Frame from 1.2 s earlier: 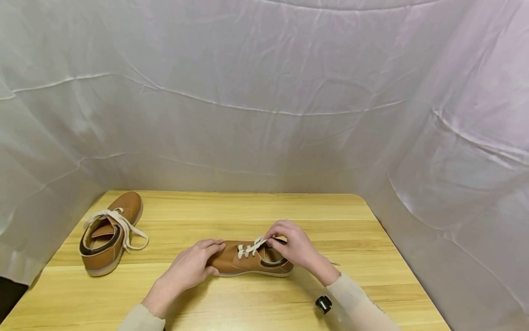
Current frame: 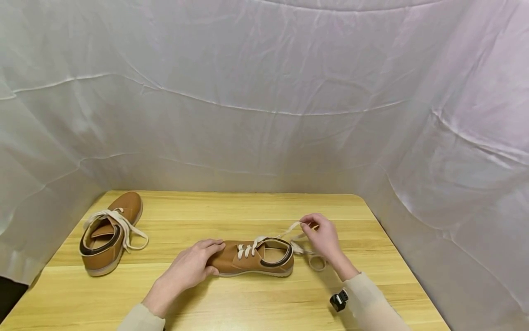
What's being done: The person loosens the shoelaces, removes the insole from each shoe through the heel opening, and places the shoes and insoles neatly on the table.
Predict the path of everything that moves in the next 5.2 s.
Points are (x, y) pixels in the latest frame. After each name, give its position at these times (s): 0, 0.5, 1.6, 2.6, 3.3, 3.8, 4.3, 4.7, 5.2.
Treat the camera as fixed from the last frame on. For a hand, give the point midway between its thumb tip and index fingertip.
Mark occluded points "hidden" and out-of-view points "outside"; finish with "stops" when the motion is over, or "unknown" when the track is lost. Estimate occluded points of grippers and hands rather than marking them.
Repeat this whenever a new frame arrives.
tan insole: (274, 255) (274, 255) (273, 260) (255, 264) (246, 268) (246, 266) hidden hidden hidden
left hand: (224, 258) (224, 258) (224, 254) (238, 250) (239, 251) (229, 253) (225, 254) (228, 251) (245, 256)
right hand: (302, 224) (309, 234) (275, 245) (268, 251) (257, 252) (267, 251) (271, 249) (270, 249) (264, 249)

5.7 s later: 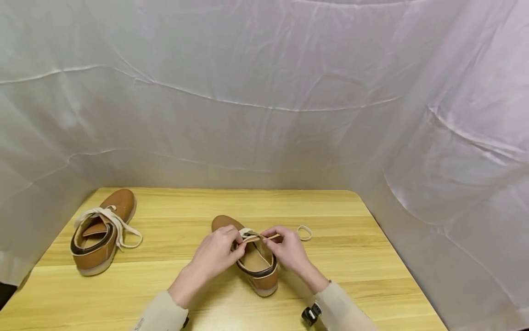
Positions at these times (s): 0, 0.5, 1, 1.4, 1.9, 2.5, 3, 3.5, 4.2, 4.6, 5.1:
tan insole: (257, 262) (266, 258) (269, 258) (272, 257) (278, 251) hidden hidden hidden hidden hidden hidden
left hand: (244, 245) (251, 246) (246, 242) (228, 248) (229, 261) stops
right hand: (264, 239) (267, 232) (278, 242) (283, 244) (285, 233) (273, 245) (273, 249) (271, 252) (272, 253) (273, 255) (275, 256)

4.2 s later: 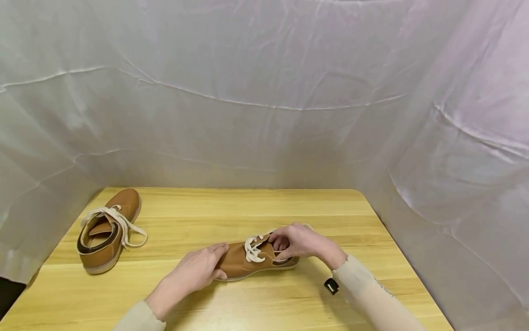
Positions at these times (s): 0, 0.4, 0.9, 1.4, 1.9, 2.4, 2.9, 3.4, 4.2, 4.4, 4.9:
tan insole: hidden hidden hidden hidden (281, 253) (281, 250) (280, 248) (280, 246) (282, 244) (285, 242) (291, 238)
right hand: (274, 252) (276, 254) (277, 256) (281, 252) (278, 249) (275, 245) (273, 241) (276, 237) (286, 230) (291, 227) (300, 225)

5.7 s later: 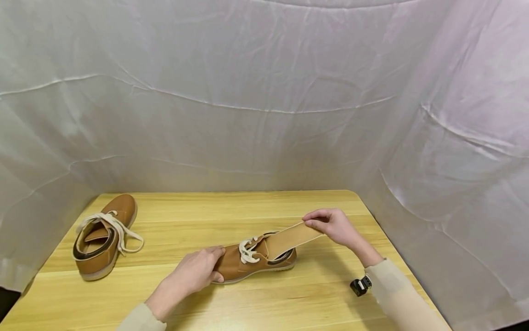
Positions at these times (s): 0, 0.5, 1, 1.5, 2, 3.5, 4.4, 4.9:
tan insole: (293, 238) (298, 235) (302, 233) (307, 233) (314, 228) (362, 213) (357, 221) (357, 220)
right hand: (307, 222) (312, 220) (318, 217) (325, 216) (339, 212) (379, 226) (375, 240) (357, 223)

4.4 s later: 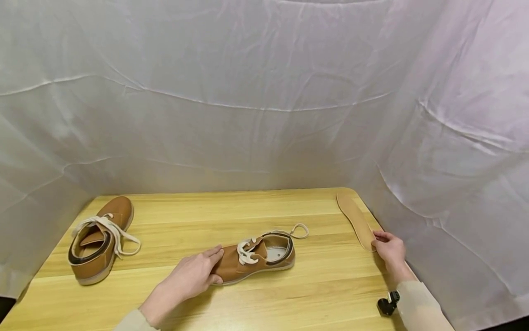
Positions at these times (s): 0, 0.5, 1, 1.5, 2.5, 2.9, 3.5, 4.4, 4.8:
brown lace-up shoe: (251, 258) (251, 258) (251, 258) (251, 256) (268, 222) (277, 216) (283, 214) stops
left hand: (224, 266) (227, 257) (248, 257) (248, 258) (260, 220) (270, 214) (275, 211) (201, 214) (134, 221)
right hand: (375, 238) (356, 221) (301, 221) (278, 235) (286, 223) (293, 217) (297, 213) (269, 220) (229, 230)

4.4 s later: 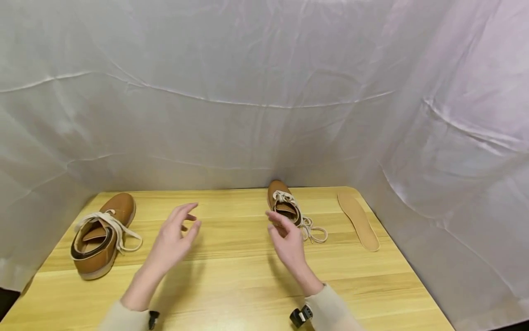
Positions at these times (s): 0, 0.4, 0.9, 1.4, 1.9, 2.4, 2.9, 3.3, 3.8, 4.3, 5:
brown lace-up shoe: (103, 235) (103, 235) (103, 235) (103, 236) (111, 236) (119, 240) (129, 243) (148, 244) (176, 247) (206, 257) (236, 267)
left hand: (201, 212) (136, 218) (78, 232) (77, 235) (88, 238) (100, 242) (117, 246) (140, 250) (175, 258) (206, 277) (214, 261)
right hand: (269, 219) (230, 228) (192, 230) (156, 230) (127, 242) (129, 243) (142, 243) (164, 242) (200, 243) (235, 246) (268, 246)

